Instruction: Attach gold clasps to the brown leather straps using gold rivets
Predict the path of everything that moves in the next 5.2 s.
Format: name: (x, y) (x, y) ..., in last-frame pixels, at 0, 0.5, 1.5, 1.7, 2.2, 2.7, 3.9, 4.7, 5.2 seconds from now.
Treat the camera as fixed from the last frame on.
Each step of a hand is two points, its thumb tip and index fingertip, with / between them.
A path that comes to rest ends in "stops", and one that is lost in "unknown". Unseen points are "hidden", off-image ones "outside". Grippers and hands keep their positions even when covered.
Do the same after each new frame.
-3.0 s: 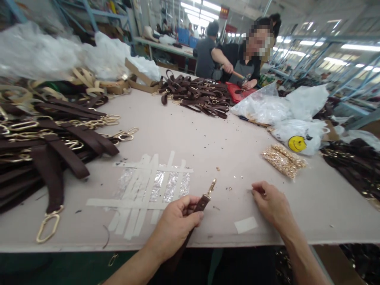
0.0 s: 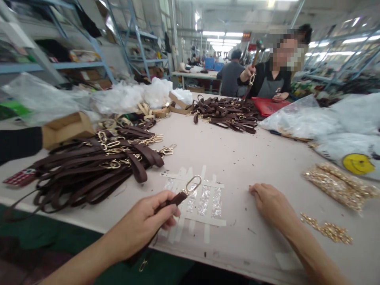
brown leather strap with gold clasp: (169, 206) (217, 218) (228, 228) (233, 231) (239, 219) (236, 229) (237, 231) (246, 234) hidden
left hand: (181, 206)/(183, 211) (226, 224)/(227, 214) (238, 233)/(247, 225) (239, 236)/(244, 226) (240, 217)/(245, 228) (246, 232)/(247, 225) (244, 231)/(249, 230) (246, 243)/(254, 237) (149, 169)/(141, 162)
right hand: (257, 193)/(252, 193) (250, 219)/(249, 221) (241, 228)/(243, 231) (241, 227)/(247, 230) (310, 221)/(302, 214) (310, 220)/(304, 215) (251, 231)/(252, 231) (251, 232)/(260, 223) unknown

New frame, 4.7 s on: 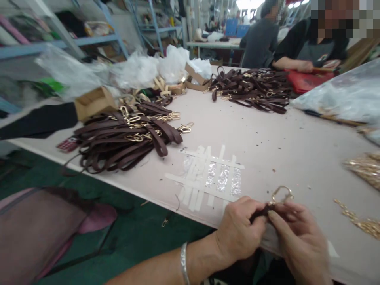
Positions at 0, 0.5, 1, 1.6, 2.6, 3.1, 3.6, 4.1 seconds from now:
brown leather strap with gold clasp: (157, 141) (154, 143) (169, 150) (206, 190) (253, 206) (259, 211) (247, 202) (251, 204)
left hand: (262, 221)/(271, 217) (165, 143)/(157, 137) (178, 153)/(165, 135) (216, 183)/(216, 176) (256, 215)/(266, 197) (258, 219)/(265, 208) (247, 200)/(249, 200) (263, 211)/(261, 203)

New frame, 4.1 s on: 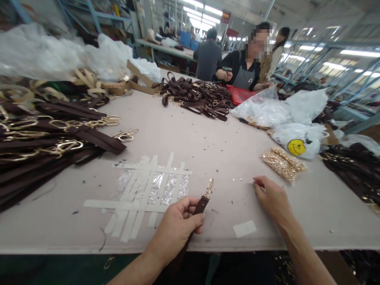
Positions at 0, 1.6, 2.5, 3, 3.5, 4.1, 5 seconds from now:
brown leather strap with gold clasp: (100, 141) (100, 141) hidden hidden (120, 180) (181, 206) (201, 217)
brown leather strap with gold clasp: (110, 141) (110, 141) (122, 165) (131, 185) stops
left hand: (207, 217)/(206, 208) (141, 162)/(134, 146) unknown

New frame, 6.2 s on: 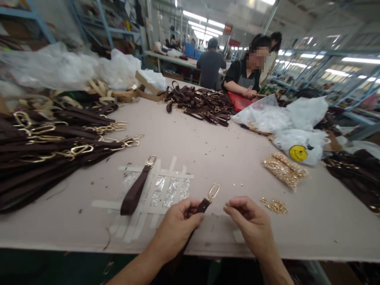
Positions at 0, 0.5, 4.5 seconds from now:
clear labeled bag of gold rivets: (289, 166) (289, 166) (296, 153)
left hand: (205, 215)/(207, 210) (205, 216)/(210, 214) (234, 185)/(240, 178)
right hand: (229, 207)/(230, 204) (214, 214)/(210, 215) (318, 155)/(306, 155)

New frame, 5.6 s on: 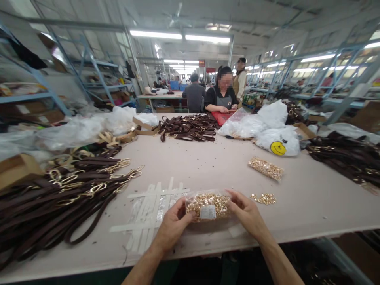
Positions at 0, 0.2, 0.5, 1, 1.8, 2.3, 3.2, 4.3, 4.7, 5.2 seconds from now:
clear labeled bag of gold rivets: (207, 207) (207, 208) (221, 210) (213, 224) (204, 215) (207, 203) (201, 207) (200, 210) (200, 212) (206, 217)
left hand: (194, 212)/(192, 198) (200, 202)/(195, 181) (224, 207)/(224, 201) (213, 206)/(216, 214) (198, 196)/(199, 210) (197, 186)/(201, 195) (211, 204)/(202, 178) (209, 193)/(200, 180) (206, 189)/(198, 180) (207, 192)/(196, 183)
right hand: (228, 201)/(225, 192) (225, 198)/(223, 200) (229, 199)/(226, 203) (218, 214)/(231, 221) (204, 187)/(215, 204) (216, 173)/(218, 190) (216, 186)/(213, 190) (213, 194)/(217, 183) (211, 197)/(215, 182) (212, 198)/(218, 181)

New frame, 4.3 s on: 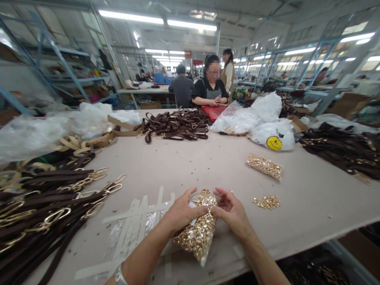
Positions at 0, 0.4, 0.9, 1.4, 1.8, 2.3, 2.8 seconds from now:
clear labeled bag of gold rivets: (198, 230) (199, 232) (206, 239) (210, 241) (212, 237) stops
left hand: (208, 207)/(196, 188) (204, 202)/(193, 189) (205, 206)/(191, 192) (201, 208)/(192, 194) (200, 208)/(198, 194) (203, 208)/(192, 196) (204, 212)/(194, 195)
right hand: (213, 208)/(216, 191) (211, 212)/(213, 191) (212, 214)/(217, 189) (212, 212)/(215, 193) (211, 211)/(214, 192) (214, 210)/(219, 198) (214, 210)/(218, 197)

